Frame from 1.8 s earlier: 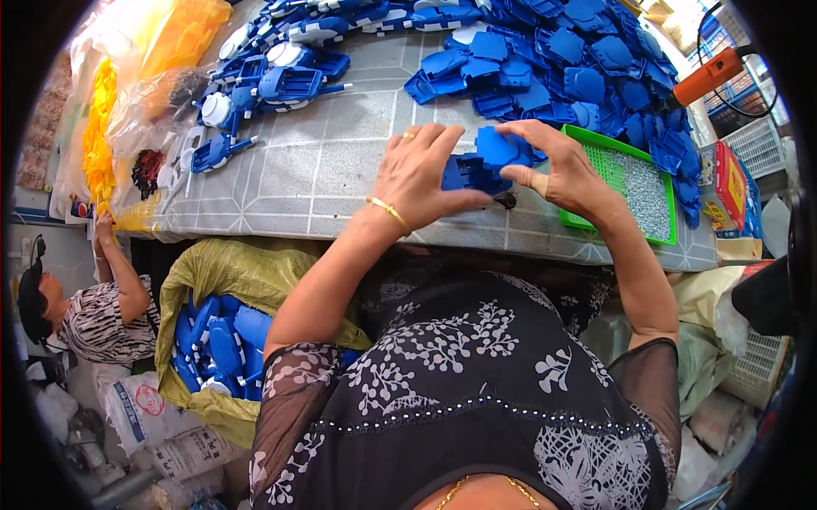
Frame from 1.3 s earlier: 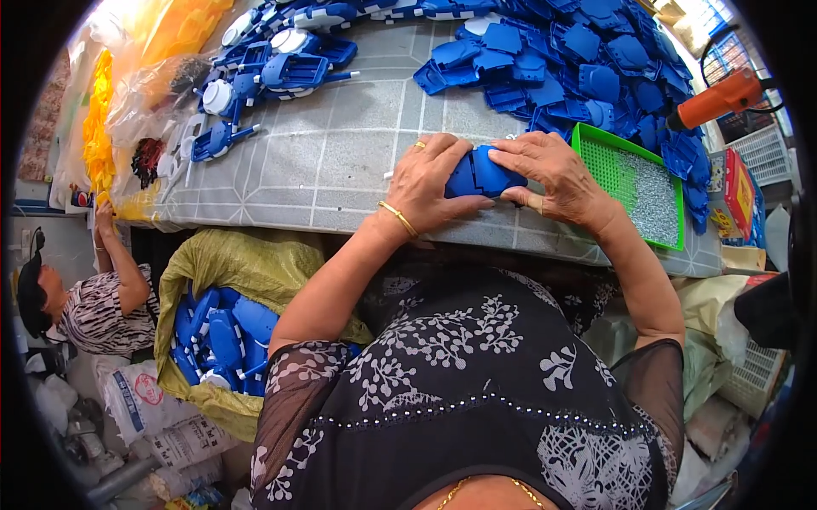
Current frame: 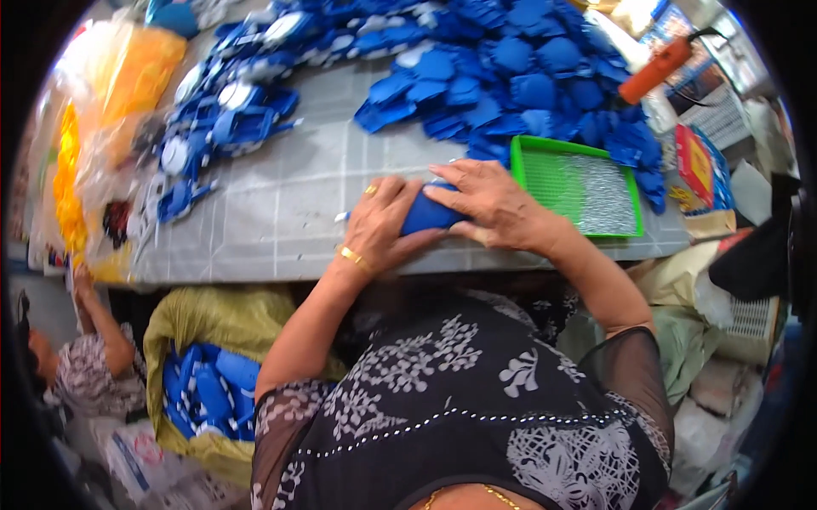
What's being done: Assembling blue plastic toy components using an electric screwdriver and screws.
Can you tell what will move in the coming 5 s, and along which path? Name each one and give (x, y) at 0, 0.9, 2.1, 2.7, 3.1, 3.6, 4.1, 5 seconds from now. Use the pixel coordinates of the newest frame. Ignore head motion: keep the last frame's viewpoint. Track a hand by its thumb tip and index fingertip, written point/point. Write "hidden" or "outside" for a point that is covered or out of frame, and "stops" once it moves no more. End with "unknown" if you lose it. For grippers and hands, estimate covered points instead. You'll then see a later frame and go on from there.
orange electric screwdriver: (656, 70) (660, 113) (639, 158) (649, 154) (614, 135) (582, 131) (576, 130) (568, 124)
right hand: (463, 219)/(441, 183) (608, 95)/(608, 96) (584, 147)/(582, 152) (609, 137)/(607, 147) (579, 117)/(572, 131) (545, 121)/(546, 147) (534, 123)/(535, 150) (524, 128)/(526, 145)

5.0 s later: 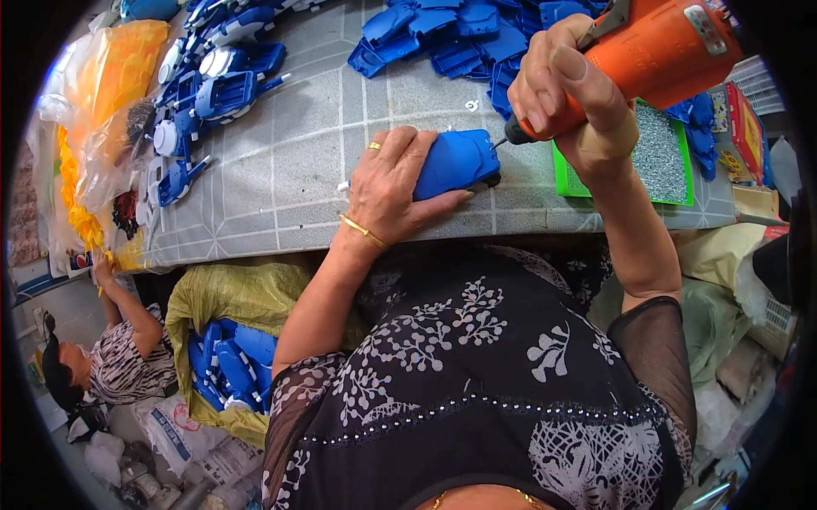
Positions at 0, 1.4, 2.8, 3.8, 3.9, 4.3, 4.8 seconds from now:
orange electric screwdriver: (632, 61) (637, 72) (662, 12) stops
blue toy tank body: (442, 163) (210, 298) hidden hidden hidden hidden hidden
blue plastic cover: (475, 154) (230, 274) hidden hidden hidden hidden hidden
blue toy tank body: (230, 94) (230, 94) (221, 103) (467, 152) (463, 154) stops
blue plastic cover: (434, 22) (434, 22) hidden (437, 31) (438, 24) (412, 64) (504, 104)
left hand: (462, 193)/(436, 136) (245, 305)/(201, 276) (246, 121)/(238, 75) (497, 187)/(466, 125) (499, 175)/(459, 113) (382, 64)/(410, 79) (479, 176)/(435, 109)
right hand: (565, 61)/(567, 85) (670, 14)/(647, 34) (396, 53)/(381, 33) (450, 33)/(435, 12) (444, 12)/(429, 6) (434, 79)/(418, 50) (510, 153)/(498, 77)

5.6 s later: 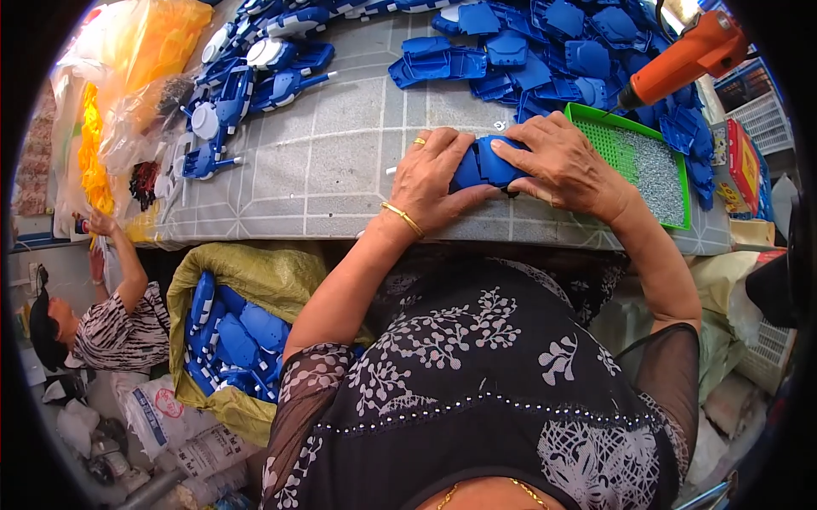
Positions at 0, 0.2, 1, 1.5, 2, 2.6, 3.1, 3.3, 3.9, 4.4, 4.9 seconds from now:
orange electric screwdriver: (683, 61) (683, 61) (683, 61) (721, 89) (712, 129) (704, 133) (705, 131) (716, 131) (658, 87) (643, 81) (617, 63)
blue toy tank body: (470, 168) (470, 169) (482, 169) (491, 165) stops
blue plastic cover: (500, 161) (500, 162) (510, 166) (514, 161) stops
left hand: (490, 193)/(473, 138) (492, 196)/(474, 140) (491, 195)/(476, 138) (497, 192)/(482, 138) (502, 200)/(486, 139) (503, 199)/(486, 136) (504, 200)/(487, 135) (503, 197)/(483, 141) (506, 195)/(483, 143) stops
right hand: (516, 185)/(497, 146) (518, 188)/(498, 148) (518, 182)/(506, 146) (704, 73)/(708, 73) (665, 108)/(665, 113) (657, 117)/(659, 123) (659, 116)/(659, 124) (680, 110)/(682, 114) (601, 76)/(606, 77) (584, 77)/(593, 80) (540, 78)/(554, 100)

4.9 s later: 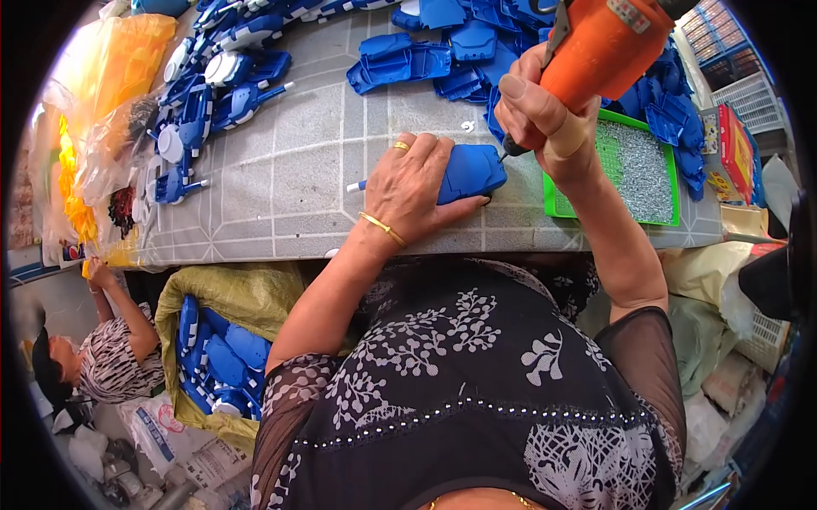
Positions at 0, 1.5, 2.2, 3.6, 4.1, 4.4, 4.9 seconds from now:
orange electric screwdriver: (594, 57) (684, 77) (715, 63) stops
blue toy tank body: (171, 186) (186, 172) (344, 136) (429, 170) (428, 172) stops
blue plastic cover: (442, 11) (442, 11) (432, 12) (470, 158) (464, 169) stops
left hand: (479, 202)/(449, 150) (190, 199)/(182, 168) (350, 139)/(313, 146) (437, 201)/(416, 141) (442, 201)/(423, 140) (446, 206)/(424, 146) (448, 208)/(425, 149)
right hand: (501, 81)/(520, 103) (646, 65)/(662, 46) (443, 27)/(434, 6) (490, 183)/(469, 136) (487, 188)/(458, 152) (490, 186)/(458, 153) (495, 189)/(461, 158)

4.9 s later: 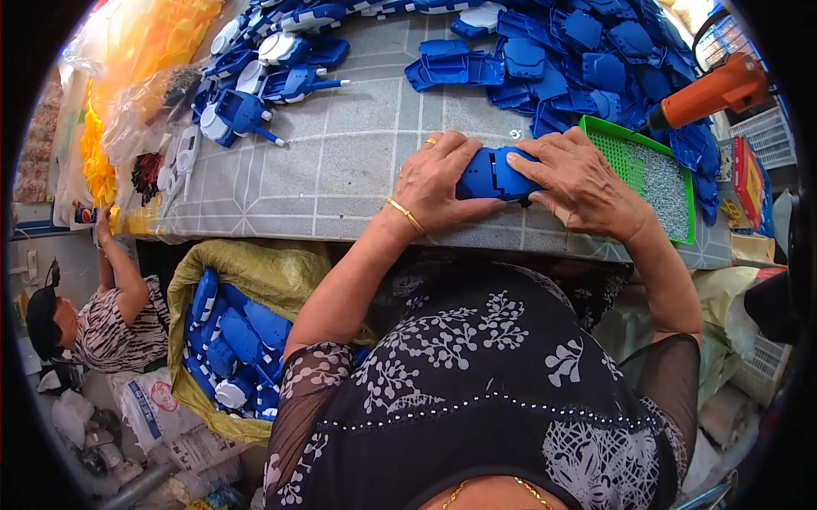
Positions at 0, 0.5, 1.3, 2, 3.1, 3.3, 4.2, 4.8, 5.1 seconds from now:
right hand: (539, 193)/(514, 160) (533, 193)/(510, 159) (543, 192)/(517, 159) (541, 187)/(514, 158) (544, 187)/(516, 157) (543, 190)/(516, 156) (534, 194)/(505, 166) (698, 134)/(720, 133) (716, 84)/(737, 85)

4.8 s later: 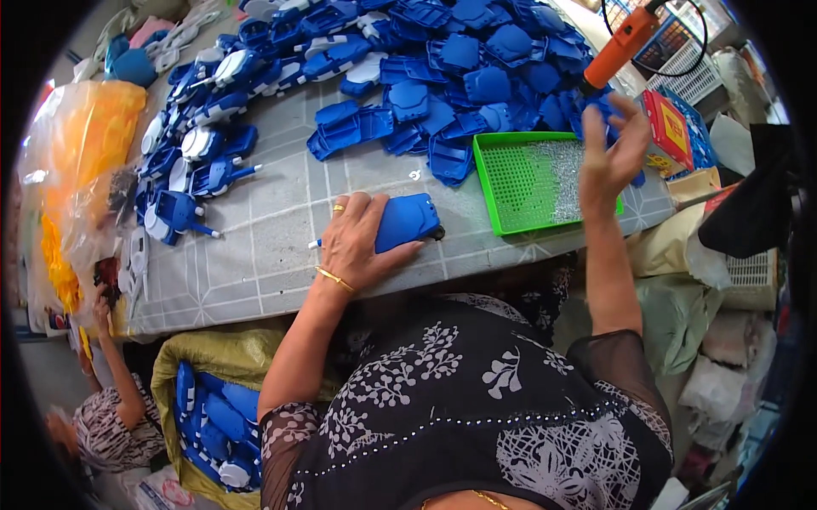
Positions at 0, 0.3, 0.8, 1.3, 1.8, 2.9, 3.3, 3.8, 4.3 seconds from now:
orange electric screwdriver: (620, 48) (620, 48) (588, 11) (603, 69) (597, 112) (589, 96) (583, 118) (589, 131) (587, 130)
right hand: (587, 109)/(612, 98) (601, 51)/(627, 41) (550, 34)/(549, 24) (555, 97)/(546, 91) (538, 150)/(544, 135) (561, 128)/(566, 117) (549, 142)/(560, 134) (541, 156)/(554, 145) (538, 155)/(549, 150)

